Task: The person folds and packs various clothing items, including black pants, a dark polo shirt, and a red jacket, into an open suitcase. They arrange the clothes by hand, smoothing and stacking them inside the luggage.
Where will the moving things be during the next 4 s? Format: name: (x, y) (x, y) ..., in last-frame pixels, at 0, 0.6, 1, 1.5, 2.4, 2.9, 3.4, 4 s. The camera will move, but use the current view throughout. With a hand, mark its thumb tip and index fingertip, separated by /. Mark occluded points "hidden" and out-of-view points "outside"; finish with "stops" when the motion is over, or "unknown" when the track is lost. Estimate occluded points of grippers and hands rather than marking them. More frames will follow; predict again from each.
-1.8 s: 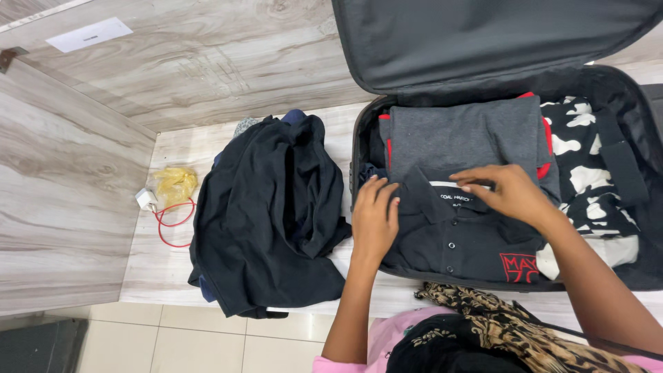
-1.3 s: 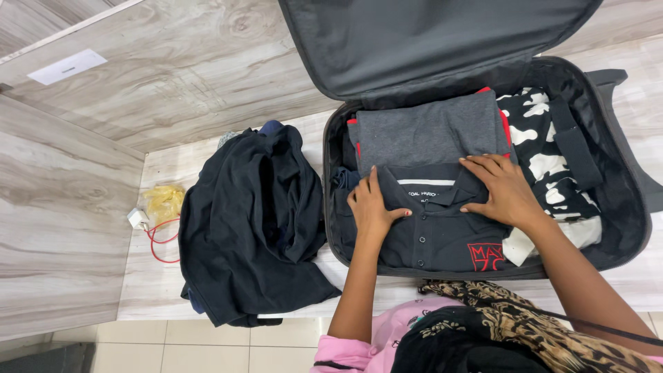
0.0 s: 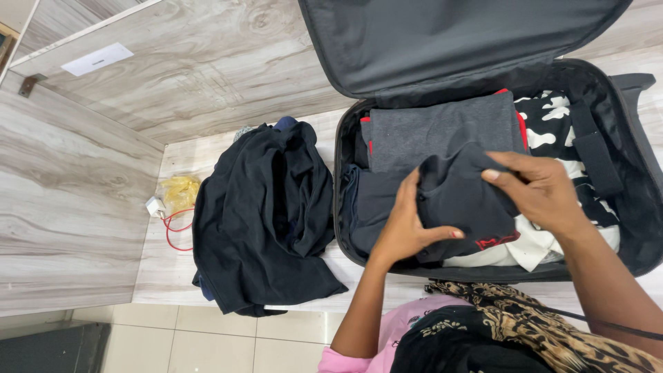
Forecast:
dark grey polo shirt with red logo: (456, 205) (433, 211) (433, 201) (453, 203) (471, 209) (447, 197) (445, 204) (428, 210)
left hand: (453, 227)/(419, 167) (438, 218)/(428, 194) (397, 180)/(386, 169) (411, 174)/(358, 148) (409, 200)/(403, 179) (453, 223)/(456, 211) (402, 228)/(412, 211) (368, 197)/(358, 186)
right hand: (486, 177)/(481, 158) (486, 261)/(446, 219) (491, 212)/(488, 213) (524, 196)/(523, 187) (554, 184)/(546, 182) (490, 199)/(472, 173) (549, 162)/(555, 152) (499, 211)/(492, 202)

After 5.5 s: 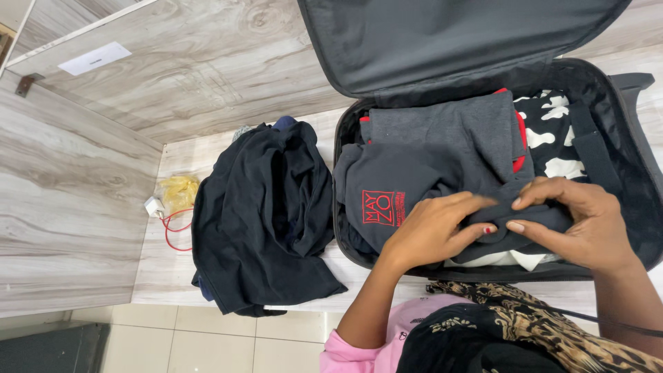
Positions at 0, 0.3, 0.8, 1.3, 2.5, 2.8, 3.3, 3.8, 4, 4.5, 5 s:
dark grey polo shirt with red logo: (440, 199) (434, 204) (474, 187) (424, 196) (466, 177) (496, 180) (518, 193) (463, 172) (461, 175) (458, 187) (456, 205)
left hand: (489, 224)/(493, 194) (417, 182)/(428, 168) (470, 204)/(445, 152) (448, 193)/(456, 183) (482, 242)/(474, 187) (480, 239)/(455, 183) (419, 168)/(418, 153) (458, 182)/(452, 175) (467, 220)/(459, 223) (422, 203)/(426, 197) (414, 198)/(424, 187)
right hand: (510, 231)/(514, 198) (485, 253)/(480, 200) (558, 165)/(537, 147) (511, 178)/(500, 160) (593, 152)/(591, 139) (662, 139)/(657, 136) outside (516, 193)/(521, 164) (491, 197)/(490, 175) (539, 207)/(535, 210) (453, 175)/(463, 149)

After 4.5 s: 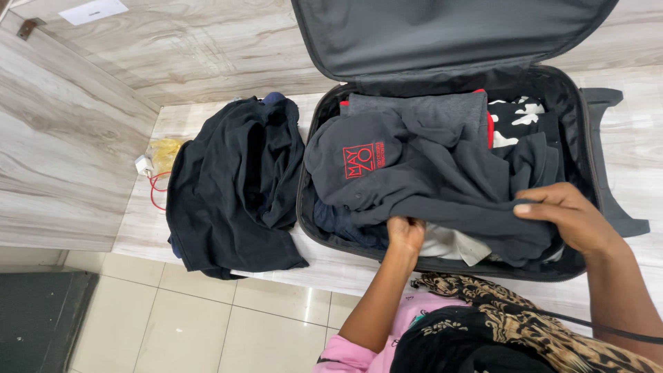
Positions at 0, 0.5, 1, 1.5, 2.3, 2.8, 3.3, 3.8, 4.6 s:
dark grey polo shirt with red logo: (440, 181) (435, 199) (469, 160) (465, 159) (468, 159) (450, 179) (453, 184) (472, 200) (470, 177)
left hand: (405, 195)/(411, 190) (394, 187)/(407, 178) (352, 175)/(364, 164) (376, 184)/(385, 174) (315, 163)/(326, 155) (346, 216)/(347, 216) (377, 184)/(358, 161) (405, 193)/(399, 178) (423, 214)/(420, 183)
right hand: (512, 208)/(509, 211) (432, 167)/(446, 142) (578, 115)/(591, 107) (425, 211)/(449, 190) unknown

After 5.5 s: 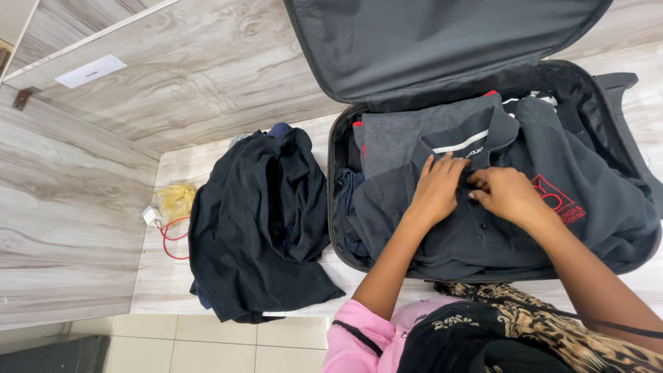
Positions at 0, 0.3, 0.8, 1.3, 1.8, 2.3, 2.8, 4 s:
left hand: (451, 184)/(464, 162) (441, 180)/(436, 175) (439, 183)/(434, 179) (439, 185)/(434, 175) (428, 182)/(427, 177) (440, 183)/(424, 191) (459, 194)/(443, 188) (451, 191)/(447, 185)
right hand: (473, 195)/(474, 179) (449, 200)/(455, 161) (444, 193)/(448, 181) (452, 184)/(453, 178) (472, 168)/(477, 164) (450, 200)/(466, 197) (461, 184)/(465, 180) (464, 185)/(466, 179)

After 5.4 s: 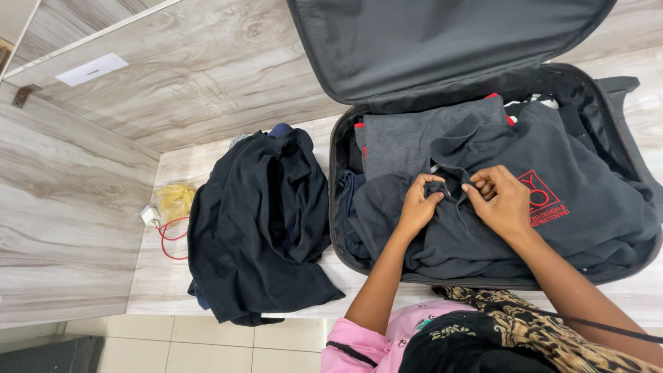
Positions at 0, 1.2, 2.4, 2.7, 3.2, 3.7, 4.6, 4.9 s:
left hand: (441, 193)/(440, 180) (460, 198)/(451, 192) (463, 209)/(451, 197) (462, 210)/(450, 189) (441, 181)/(434, 184) (426, 221)/(405, 185) (406, 185)/(403, 180) (423, 200)/(409, 175)
right hand: (466, 187)/(476, 183) (467, 195)/(464, 187) (463, 203)/(464, 198) (464, 201)/(465, 196) (494, 178)/(500, 178) (466, 187)/(479, 157) (461, 205)/(493, 156) (463, 193)/(461, 192)

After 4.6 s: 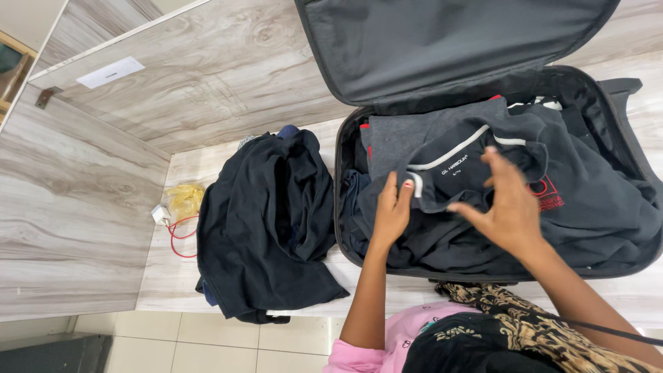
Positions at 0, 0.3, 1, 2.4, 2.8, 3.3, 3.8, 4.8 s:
dark grey polo shirt with red logo: (501, 199) (502, 199) (506, 191) (490, 178) (459, 170) (457, 175) (506, 160) (493, 198)
left hand: (410, 183)/(407, 179) (427, 198)/(413, 173) (375, 176)/(359, 160) (361, 175)/(369, 168) (482, 219)/(463, 195) (395, 185)/(398, 175) (458, 242)/(460, 220) (447, 193)/(435, 199)
right hand: (465, 203)/(498, 154) (467, 192)/(465, 191) (512, 176)/(527, 150) (605, 172)/(609, 165) (548, 158)/(541, 139) (505, 211)/(508, 179) (639, 81)/(635, 77) (504, 168)/(508, 163)

